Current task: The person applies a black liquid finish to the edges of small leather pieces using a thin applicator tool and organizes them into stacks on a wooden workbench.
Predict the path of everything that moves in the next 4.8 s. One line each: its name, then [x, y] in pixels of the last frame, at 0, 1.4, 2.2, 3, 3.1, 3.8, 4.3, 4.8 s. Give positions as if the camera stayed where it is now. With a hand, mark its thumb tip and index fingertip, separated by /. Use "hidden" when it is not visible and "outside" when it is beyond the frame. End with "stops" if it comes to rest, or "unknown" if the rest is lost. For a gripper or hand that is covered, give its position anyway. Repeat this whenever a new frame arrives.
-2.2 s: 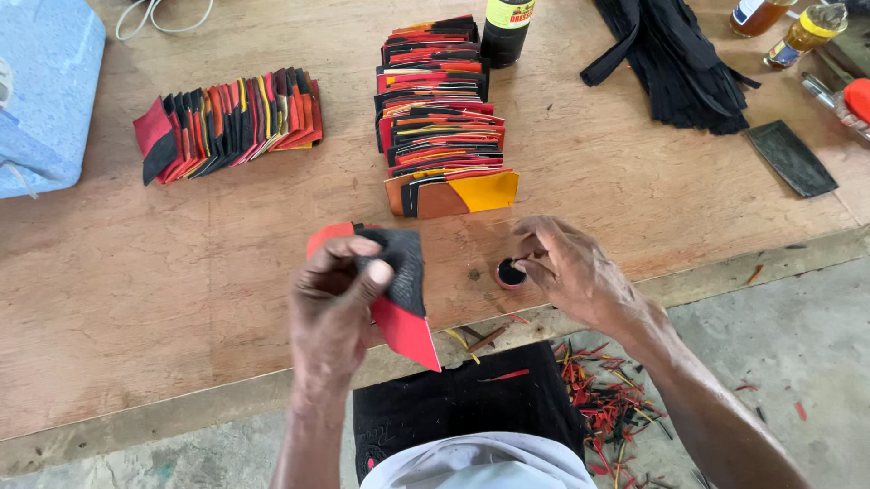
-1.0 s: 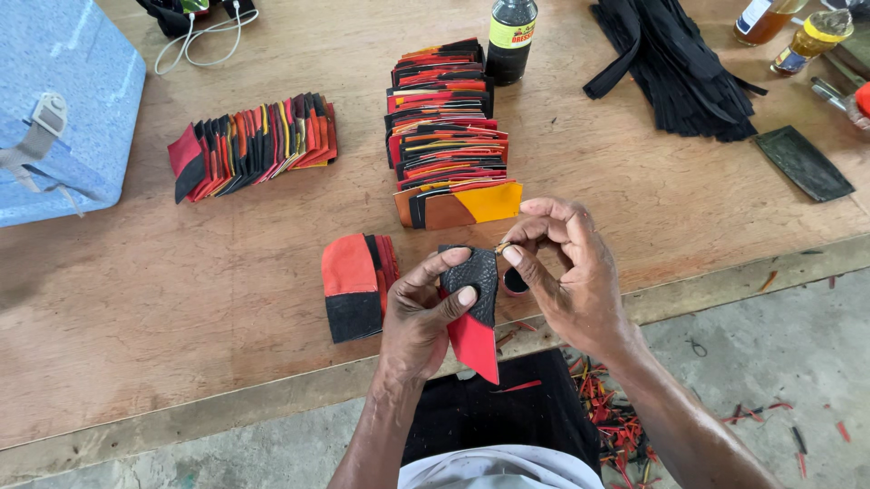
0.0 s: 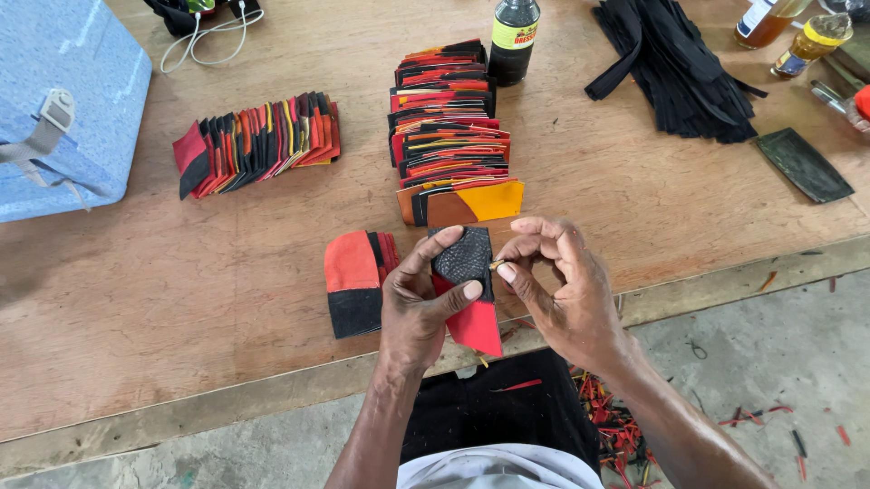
thin applicator tool: [498, 265] [491, 322] [503, 232] [490, 262] [487, 268] [489, 312] [534, 277] [537, 272]
red and textured black leather piece: [468, 289] [438, 254] [479, 299] [464, 273] [459, 266] [399, 235] [196, 272] [279, 276]
left hand: [480, 290]/[458, 234] [451, 249]/[428, 196] [476, 301]/[461, 236] [472, 273]/[453, 210] [471, 267]/[448, 204] [418, 245]/[363, 179] [201, 279]/[175, 268] [315, 300]/[299, 255]
right hand: [502, 269]/[520, 225] [498, 326]/[507, 277] [511, 239]/[537, 194] [497, 266]/[517, 220] [495, 272]/[513, 224] [493, 321]/[502, 275] [543, 285]/[562, 239] [544, 278]/[565, 235]

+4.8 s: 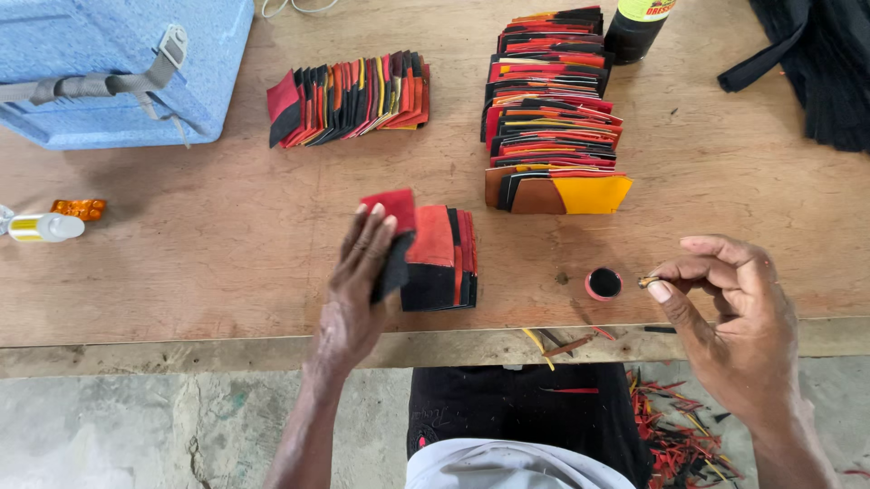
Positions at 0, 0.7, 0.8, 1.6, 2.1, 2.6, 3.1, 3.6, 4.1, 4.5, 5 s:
thin applicator tool: [648, 281] [652, 275] [651, 275] [616, 277] [617, 281] [640, 256] [620, 237] [616, 237] [607, 242] [594, 260] [581, 283]
red and textured black leather piece: [391, 244] [425, 252] [424, 253] [441, 253] stops
yellow and brown leather piece: [571, 194] [571, 194] [571, 194] [578, 193] [584, 207] [520, 241] [550, 293] [554, 295] [551, 288] [545, 267] [531, 237]
left hand: [397, 265]/[391, 218] [387, 286]/[427, 233] [382, 286]/[428, 235] [512, 218]/[540, 170] [539, 207]/[542, 201] [513, 191]/[491, 181] [565, 270]/[565, 236] [574, 281]/[570, 242] [571, 274]/[567, 235] [560, 250]/[553, 211] [540, 215]/[531, 176]
right hand: [657, 290]/[694, 245] [660, 282]/[698, 239] [660, 281]/[696, 240] [623, 285]/[620, 248] [634, 287]/[617, 249] [642, 259]/[670, 219] [626, 244]/[665, 199] [622, 244]/[655, 199] [616, 249]/[647, 206] [601, 264]/[631, 223] [584, 290]/[609, 246]

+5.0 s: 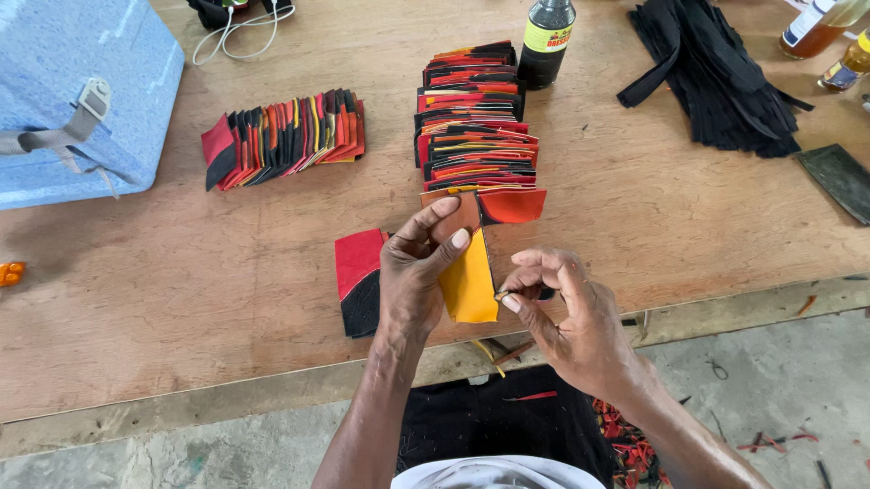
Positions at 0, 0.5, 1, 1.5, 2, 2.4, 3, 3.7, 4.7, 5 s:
thin applicator tool: [502, 295] [499, 307] [514, 296] [569, 280] [559, 281] [553, 275] [544, 290] [543, 286] [569, 251] [555, 246]
yellow and brown leather piece: [464, 258] [457, 248] [453, 257] [323, 261] [350, 282] [353, 286] stops
orange-red and black leather piece: [498, 208] [498, 208] [498, 208] [498, 208] [498, 208] [498, 208] [500, 217] [493, 216] [484, 272] [496, 305]
left hand: [462, 237]/[452, 203] [451, 226]/[437, 194] [446, 226]/[439, 192] [307, 290]/[311, 285] [341, 308]/[351, 294] [329, 344]/[363, 304] [455, 238]/[468, 203] [454, 219]/[461, 199] [471, 251]/[464, 221] [502, 293]/[498, 249]
right hand: [506, 301]/[521, 259] [503, 313]/[515, 266] [521, 304]/[539, 257] [578, 287]/[602, 248] [565, 284]/[590, 247] [559, 279]/[576, 244] [554, 294]/[540, 261] [551, 291]/[542, 260] [577, 257]/[608, 212] [560, 251]/[589, 204]

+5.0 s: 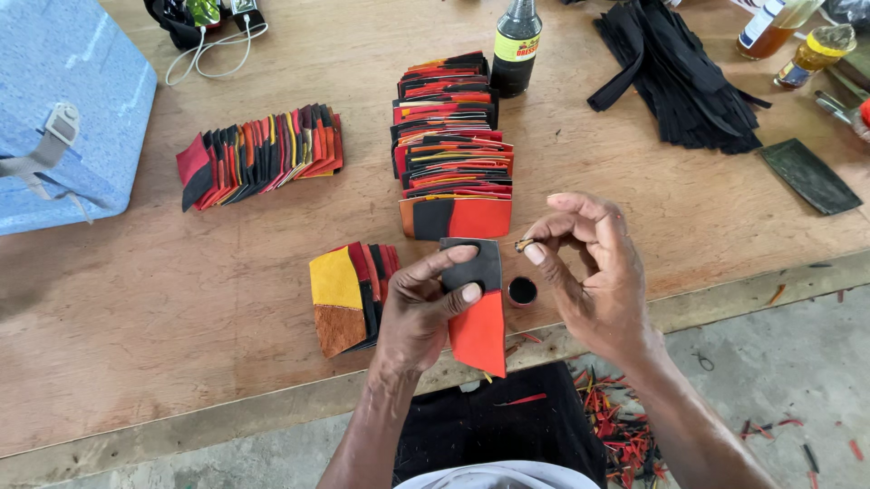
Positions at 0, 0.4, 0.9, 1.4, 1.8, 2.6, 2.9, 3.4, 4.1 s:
thin applicator tool: [525, 243] [512, 242] [510, 249] [500, 272] [493, 287] [524, 294] [533, 282] [529, 276] [520, 281]
orange-red and black leather piece: [474, 306] [475, 306] [473, 295] [466, 276] [455, 254] [293, 243] [276, 289] [303, 302] [325, 298]
left hand: [477, 293]/[471, 250] [479, 295]/[475, 252] [480, 284]/[475, 241] [469, 264]/[458, 218] [457, 239]/[443, 197] [306, 267]/[279, 249] [282, 319]/[282, 305] [290, 358]/[317, 302] [395, 251]/[399, 219]
right hand: [530, 249]/[554, 201] [519, 248]/[542, 199] [516, 254]/[537, 207] [507, 277]/[522, 233] [499, 293]/[514, 246] [531, 301]/[546, 255] [541, 289]/[559, 244] [536, 282]/[555, 240] [527, 284]/[520, 254]

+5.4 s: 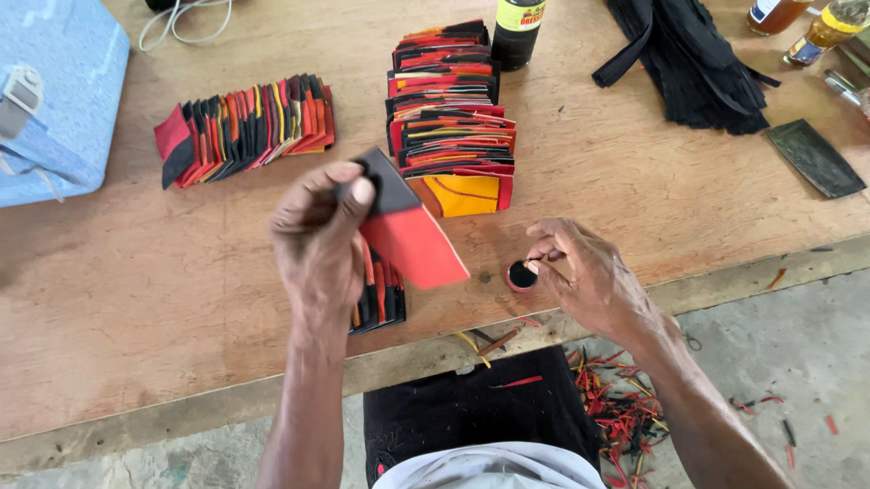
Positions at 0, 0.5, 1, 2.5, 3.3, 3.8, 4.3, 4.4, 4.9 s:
thin applicator tool: [530, 261] [528, 237] [514, 238] [496, 278] [515, 236] [510, 230] [491, 288] [488, 301] [532, 279]
orange-red and black leather piece: [405, 224] [464, 296] [477, 304] [457, 260] [471, 282] [473, 282] [456, 251] [454, 248] [249, 248]
left hand: [369, 188]/[354, 171] [464, 285]/[457, 247] [479, 294]/[474, 254] [465, 255]/[450, 203] [474, 275]/[467, 223] [478, 277]/[474, 226] [461, 244]/[449, 193] [457, 239]/[444, 189] [245, 264]/[236, 258]
right hand: [535, 268]/[535, 228] [535, 243]/[561, 193] [522, 243]/[544, 192] [504, 285]/[519, 233] [520, 240]/[551, 192] [515, 233]/[540, 183] [498, 294]/[514, 242] [496, 307]/[511, 257] [540, 284]/[562, 236]

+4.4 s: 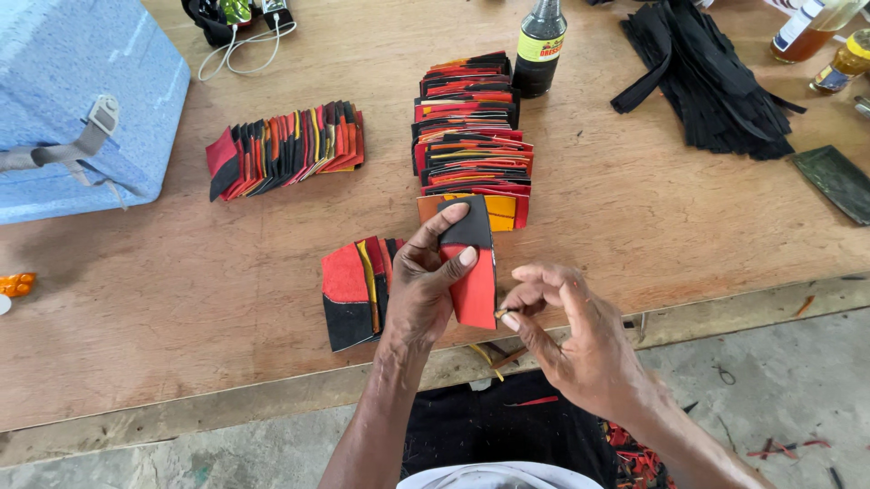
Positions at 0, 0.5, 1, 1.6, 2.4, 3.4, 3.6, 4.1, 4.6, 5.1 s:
thin applicator tool: [502, 312] [544, 293] [559, 282] [549, 274] [541, 291] [542, 279] [543, 284] [546, 273] [537, 261] [535, 257]
orange-red and black leather piece: [470, 262] [288, 254] [305, 307] [328, 303] [339, 300] stops
yellow and brown leather piece with curved lines: [469, 212] [469, 212] [469, 212] [469, 212] [470, 223] [471, 299] [476, 317] [483, 321] [501, 320] [502, 316]
left hand: [474, 254]/[463, 208] [283, 270]/[275, 264] [309, 326]/[305, 321] [295, 332]/[334, 318] [432, 226]/[417, 221] [466, 282]/[462, 251] [476, 297]/[471, 263] [485, 303]/[482, 270] [504, 307]/[500, 268] [505, 308]/[498, 262]
right hand: [509, 319]/[524, 271] [552, 298]/[572, 253] [565, 287]/[590, 246] [556, 277]/[574, 239] [550, 298]/[538, 265] [546, 284]/[556, 240] [541, 294]/[546, 253] [551, 276]/[570, 234] [544, 262]/[572, 222] [541, 264]/[568, 225]

